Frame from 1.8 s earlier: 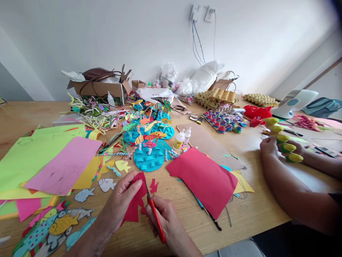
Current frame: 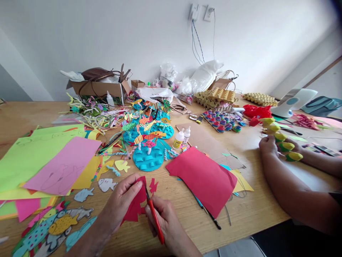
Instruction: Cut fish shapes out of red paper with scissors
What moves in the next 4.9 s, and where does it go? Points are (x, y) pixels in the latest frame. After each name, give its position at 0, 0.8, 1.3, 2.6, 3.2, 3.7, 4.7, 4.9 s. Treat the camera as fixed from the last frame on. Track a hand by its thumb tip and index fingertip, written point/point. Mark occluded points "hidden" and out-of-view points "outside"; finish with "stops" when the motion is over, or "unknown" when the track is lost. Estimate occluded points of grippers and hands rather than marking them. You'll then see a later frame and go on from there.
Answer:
red-handled scissors: (152, 207) (153, 207) (153, 207) (153, 212) (154, 212) (164, 201) (162, 193) (170, 199)
red paper fish cutout: (139, 187) (140, 190) (140, 192) (133, 199) (132, 202) (123, 197) (89, 205) (74, 223)
left hand: (145, 181)/(143, 188) (144, 182)/(144, 189) (148, 185)/(146, 194) (146, 193)/(146, 199) (145, 193)/(145, 198) (135, 183)/(133, 186) (100, 193)/(99, 187) (86, 206)/(87, 204)
right hand: (144, 205)/(151, 219) (145, 203)/(150, 219) (146, 203)/(149, 219) (146, 211)/(154, 225) (147, 214)/(154, 228) (150, 206)/(157, 209) (150, 201)/(155, 199) (159, 204)/(163, 204)

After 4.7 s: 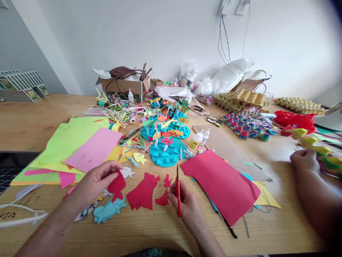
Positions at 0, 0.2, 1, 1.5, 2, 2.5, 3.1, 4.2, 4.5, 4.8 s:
red-handled scissors: (178, 189) (184, 196) (182, 198) (181, 198) (181, 198) (180, 198) (180, 196) (177, 195) stops
red paper fish cutout: (116, 185) (102, 198) hidden hidden hidden hidden hidden (114, 215) stops
left hand: (124, 177)/(123, 172) (111, 187)/(112, 185) (143, 197)/(151, 180) (146, 190)/(148, 186) (149, 189)/(153, 179) (147, 180)/(152, 177) (148, 182)/(153, 179) (142, 189)/(158, 188) (143, 189)/(160, 190) (145, 189)/(154, 194)
right hand: (166, 194)/(171, 193) (174, 199)/(177, 199) (174, 199)/(175, 203) (174, 199)/(176, 204) (173, 199)/(175, 205) (173, 197)/(175, 204) (173, 196)/(175, 203) stops

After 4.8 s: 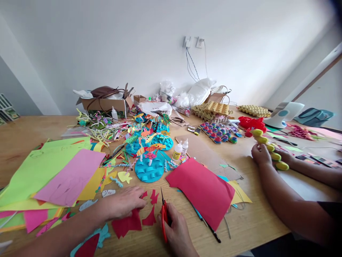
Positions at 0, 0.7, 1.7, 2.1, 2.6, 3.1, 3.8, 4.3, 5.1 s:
red-handled scissors: (164, 210) (172, 191) (165, 184) (166, 212) (167, 213) (167, 213) (166, 212) stops
small red paper piece with fish outline: (128, 221) (136, 206) (141, 201) (136, 202) (136, 205) (135, 205) stops
left hand: (131, 211)/(140, 214) (150, 197)/(150, 195) (153, 187)/(155, 184) (150, 190)/(152, 187) (148, 192)/(150, 195) (147, 195)/(148, 199) (147, 194)/(151, 197) (147, 193)/(150, 197) (148, 197)/(152, 200)
right hand: (159, 214)/(160, 219) (159, 199)/(162, 193) (152, 189)/(157, 186) (160, 212)/(169, 223) (162, 211)/(174, 223) (163, 212)/(175, 225) (165, 214)/(174, 222) (164, 214)/(172, 223) (164, 217)/(172, 226)

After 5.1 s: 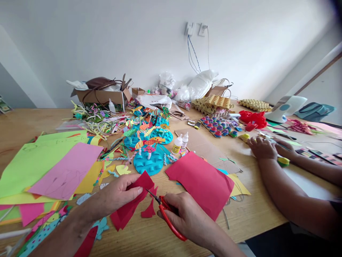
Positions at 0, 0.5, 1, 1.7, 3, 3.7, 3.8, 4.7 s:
red-handled scissors: (164, 206) (164, 206) (164, 207) (164, 207) (166, 210) (169, 229) stops
small red paper piece with fish outline: (132, 201) (133, 201) (133, 201) (132, 199) (153, 196) (159, 198) stops
left hand: (147, 190)/(151, 193) (147, 189)/(150, 192) (148, 189)/(153, 191) (148, 183)/(153, 179) (153, 179)/(151, 177) (154, 181)/(155, 181) (155, 181)/(156, 181) (157, 180)/(155, 185)
right hand: (163, 210)/(171, 218) (163, 209)/(170, 218) (164, 210)/(170, 219) (158, 209)/(167, 219) (155, 198)/(147, 213) (152, 199)/(145, 211) (152, 199)/(144, 211) (157, 198)/(146, 211)

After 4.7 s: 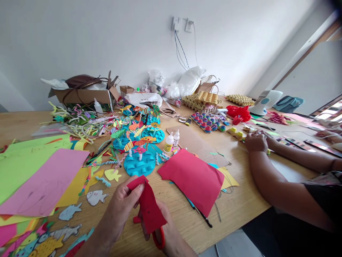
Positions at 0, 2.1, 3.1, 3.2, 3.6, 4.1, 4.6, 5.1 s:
red-handled scissors: (160, 235) (159, 239) (157, 219) (157, 218) (156, 219) (155, 217) (153, 216) (153, 218)
small red paper piece with fish outline: (149, 204) (147, 209) (143, 214) (142, 214) (139, 216) (139, 216) (134, 218) (128, 220)
left hand: (147, 183)/(145, 189) (146, 185)/(145, 191) (145, 188)/(144, 195) (145, 189)/(143, 194) (145, 191)/(143, 196) (146, 192)/(144, 195) (144, 195)/(142, 200) (141, 198)/(141, 200)
right hand: (147, 203)/(137, 218) (143, 212)/(134, 219) (146, 210)/(141, 230) (147, 207)/(143, 229) (144, 209)/(144, 232) (145, 206)/(145, 227) (148, 211)/(148, 228) (143, 215)/(155, 231)

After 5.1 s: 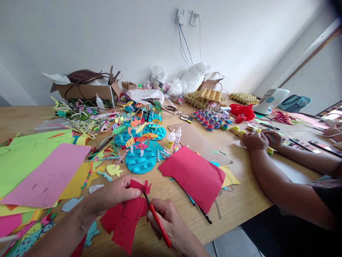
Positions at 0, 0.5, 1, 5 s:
red-handled scissors: (153, 213) (154, 213) (155, 212) (151, 203)
small red paper piece with fish outline: (129, 214) (126, 216) (127, 217) (122, 182)
left hand: (142, 192)/(142, 195) (141, 195)/(141, 197) (141, 196)/(139, 199) (139, 175)/(146, 189)
right hand: (144, 210)/(156, 225) (146, 214)/(155, 226) (147, 214)/(156, 226) (145, 193)/(142, 208)

